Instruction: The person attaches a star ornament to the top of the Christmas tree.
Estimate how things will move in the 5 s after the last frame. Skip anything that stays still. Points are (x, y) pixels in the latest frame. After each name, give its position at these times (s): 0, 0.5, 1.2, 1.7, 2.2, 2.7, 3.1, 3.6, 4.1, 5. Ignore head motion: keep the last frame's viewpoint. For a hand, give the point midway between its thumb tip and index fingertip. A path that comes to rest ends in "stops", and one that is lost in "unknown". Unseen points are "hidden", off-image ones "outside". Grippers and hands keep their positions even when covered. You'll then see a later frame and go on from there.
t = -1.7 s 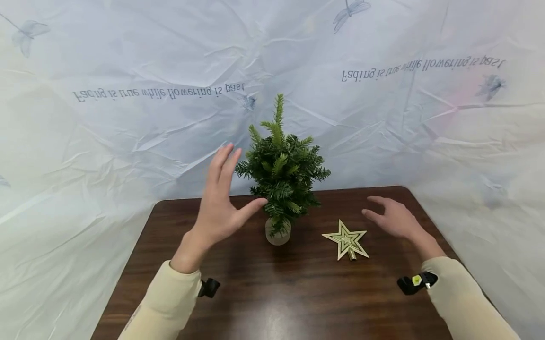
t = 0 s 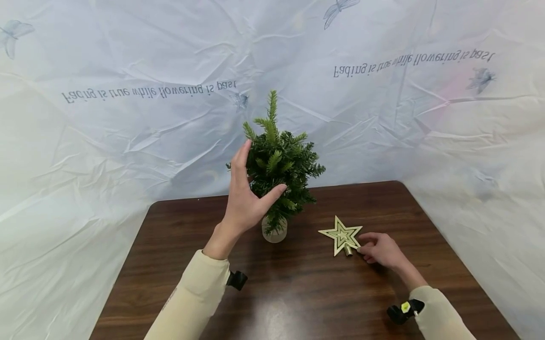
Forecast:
gold star tree topper: (342, 236) (342, 236) (343, 232) (346, 220) (351, 205) (355, 195) (360, 175) (364, 153) (360, 141) (347, 114)
right hand: (363, 247) (363, 247) (361, 244) (361, 233) (365, 219) (370, 210) (376, 192) (381, 172) (377, 159) (365, 135)

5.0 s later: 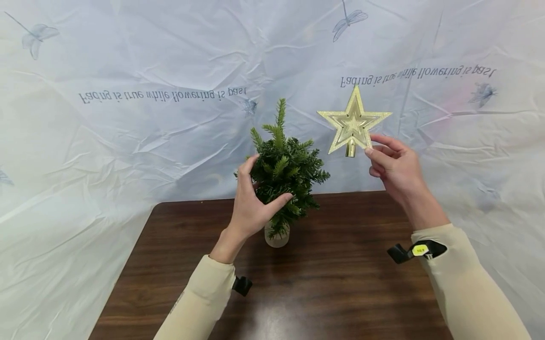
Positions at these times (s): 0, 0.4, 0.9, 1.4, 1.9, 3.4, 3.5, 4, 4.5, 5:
gold star tree topper: (353, 123) (349, 114) (347, 101) (335, 92) (324, 77) (289, 57) (288, 57) (283, 63) (280, 72) (277, 81)
right hand: (369, 143) (365, 134) (361, 123) (349, 115) (338, 101) (305, 81) (305, 82) (302, 85) (299, 92) (298, 100)

